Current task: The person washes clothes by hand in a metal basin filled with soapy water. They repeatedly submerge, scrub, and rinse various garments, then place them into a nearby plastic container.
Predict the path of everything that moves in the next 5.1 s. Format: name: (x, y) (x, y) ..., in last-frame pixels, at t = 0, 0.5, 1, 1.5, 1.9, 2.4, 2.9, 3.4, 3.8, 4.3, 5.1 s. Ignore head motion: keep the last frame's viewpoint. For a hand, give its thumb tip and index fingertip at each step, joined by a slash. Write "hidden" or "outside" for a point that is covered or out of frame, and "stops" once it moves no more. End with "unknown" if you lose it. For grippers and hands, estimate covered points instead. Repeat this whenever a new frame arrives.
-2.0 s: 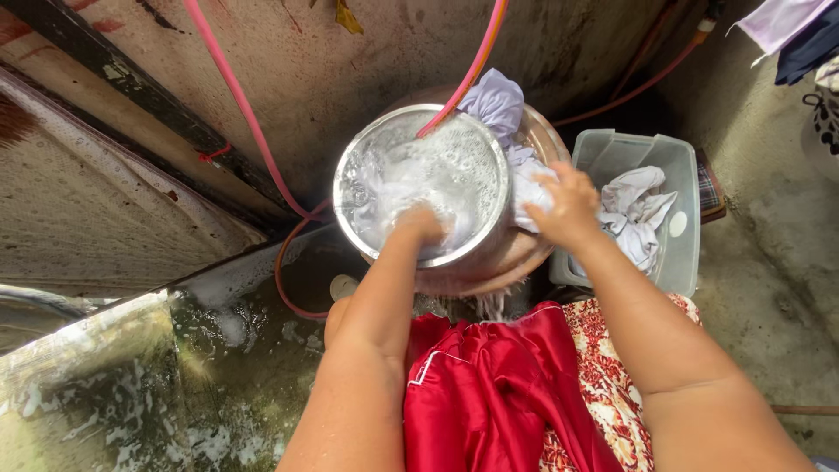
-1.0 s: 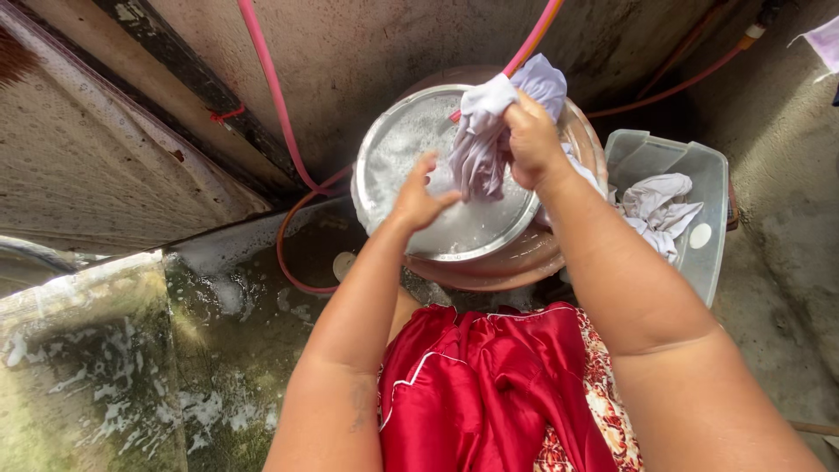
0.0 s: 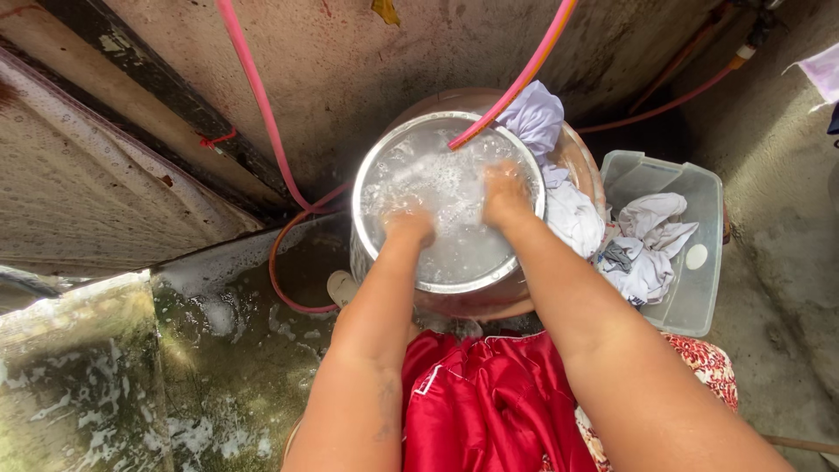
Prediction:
pale grayish-white garment: (452, 194) (454, 156) (479, 146) (472, 116) (476, 104) (446, 195) (681, 205) (646, 232) stops
white garment: (573, 216) (573, 216) (573, 216) (573, 216) (573, 216) (573, 216) (573, 216) (577, 212) (588, 165) (446, 191) (422, 195)
left hand: (423, 231)/(418, 198) (440, 182)/(418, 154) (464, 191)/(448, 148) (448, 111)/(440, 87) (516, 178)/(518, 180) (520, 250)/(523, 242) (461, 244)/(445, 223) (466, 253)/(448, 244) (448, 197)/(439, 184) (349, 174)/(343, 161) (412, 235)/(409, 227)
right hand: (488, 206)/(487, 177) (506, 147)/(471, 129) (515, 118)/(488, 110) (520, 82)/(475, 83) (461, 88)/(455, 120) (452, 206)/(446, 191) (688, 186)/(748, 149) (554, 208)/(572, 206) (579, 131)/(614, 110) (572, 93)/(581, 87) (464, 228)/(453, 210)

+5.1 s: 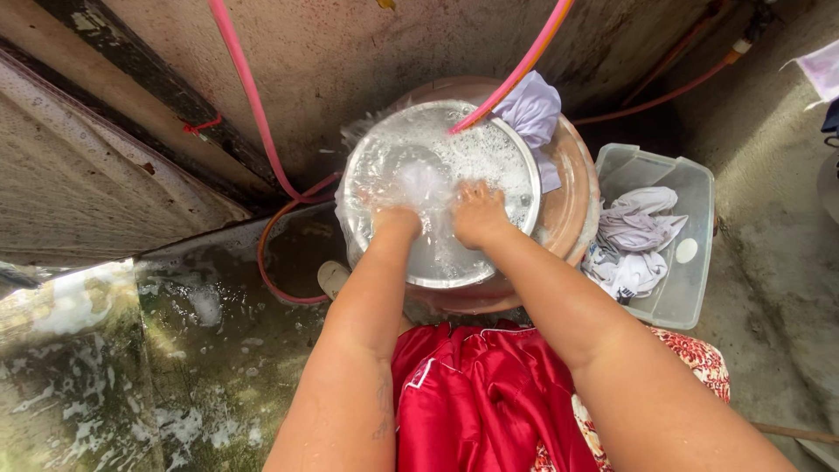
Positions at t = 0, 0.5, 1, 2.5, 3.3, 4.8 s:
white garment: (422, 186) (431, 185) (457, 122) (510, 193) (445, 186) (493, 148)
left hand: (409, 227)/(406, 219) (399, 189)/(383, 166) (424, 196)/(411, 179) (422, 212)/(419, 207) (444, 246)/(395, 173) (465, 147)/(458, 122)
right hand: (461, 221)/(451, 203) (471, 219)/(458, 203) (498, 26)/(496, 17) (452, 221)/(458, 200) (472, 123)/(453, 126) (519, 103)/(481, 94)

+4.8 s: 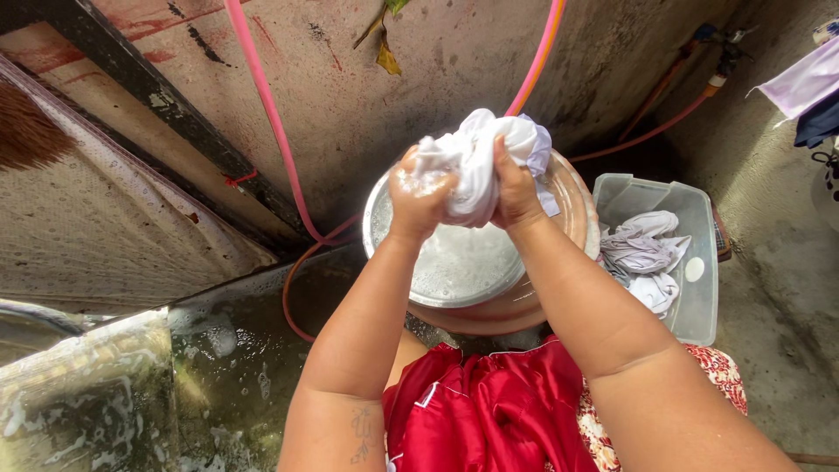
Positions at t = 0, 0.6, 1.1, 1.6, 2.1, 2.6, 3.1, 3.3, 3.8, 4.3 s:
white garment: (469, 167) (469, 194) (507, 173) (699, 226) (626, 263) stops
lavender garment: (537, 151) (537, 151) (537, 151) (537, 151) (537, 151) (541, 167) (489, 182) (451, 194) (415, 224) (430, 212)
left hand: (455, 174)/(448, 154) (515, 272)/(509, 267) (509, 252)/(517, 246) (437, 273)/(428, 241) (429, 266)/(427, 262) (430, 268)/(429, 264) (462, 247)/(424, 194) (416, 212)/(409, 211) (380, 216)/(357, 183) (416, 252)/(413, 210)
right hand: (498, 136)/(467, 131) (447, 186)/(439, 185) (478, 182)/(484, 168) (688, 209)/(744, 196) (518, 196)/(516, 152) (558, 197)/(560, 192) (556, 162)/(558, 152) (533, 135)/(538, 123) (517, 197)/(513, 177) (455, 260)/(447, 238)

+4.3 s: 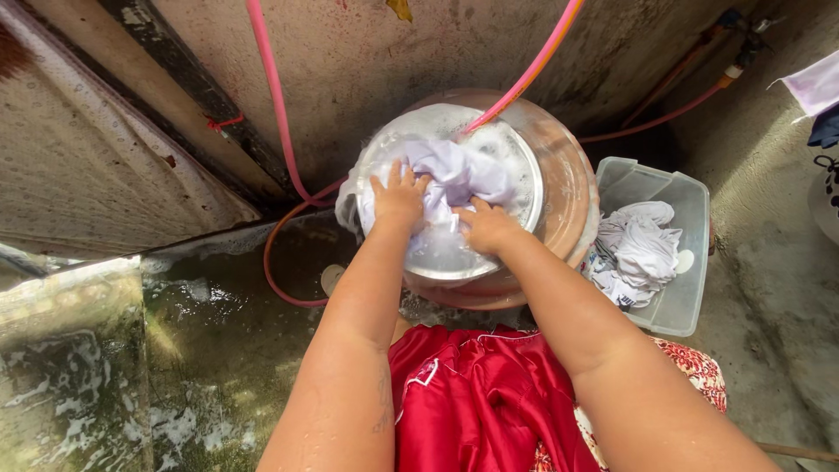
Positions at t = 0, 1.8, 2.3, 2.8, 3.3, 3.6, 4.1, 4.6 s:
lavender garment: (448, 181) (453, 114) (424, 171) (425, 169) (443, 188) (456, 126) (462, 154) (468, 151)
left hand: (422, 223)/(422, 178) (380, 61)/(389, 60) (433, 247)/(442, 191) (426, 234)/(436, 194) (439, 236)/(437, 177) (465, 226)/(386, 173) (401, 125)/(406, 116) (424, 162)/(430, 153)
right hand: (463, 233)/(455, 211) (563, 8)/(563, 12) (454, 237)/(451, 214) (474, 238)/(472, 236) (468, 176)/(464, 175) (498, 30)/(481, 21) (500, 154)/(521, 135) (520, 114)/(479, 109)

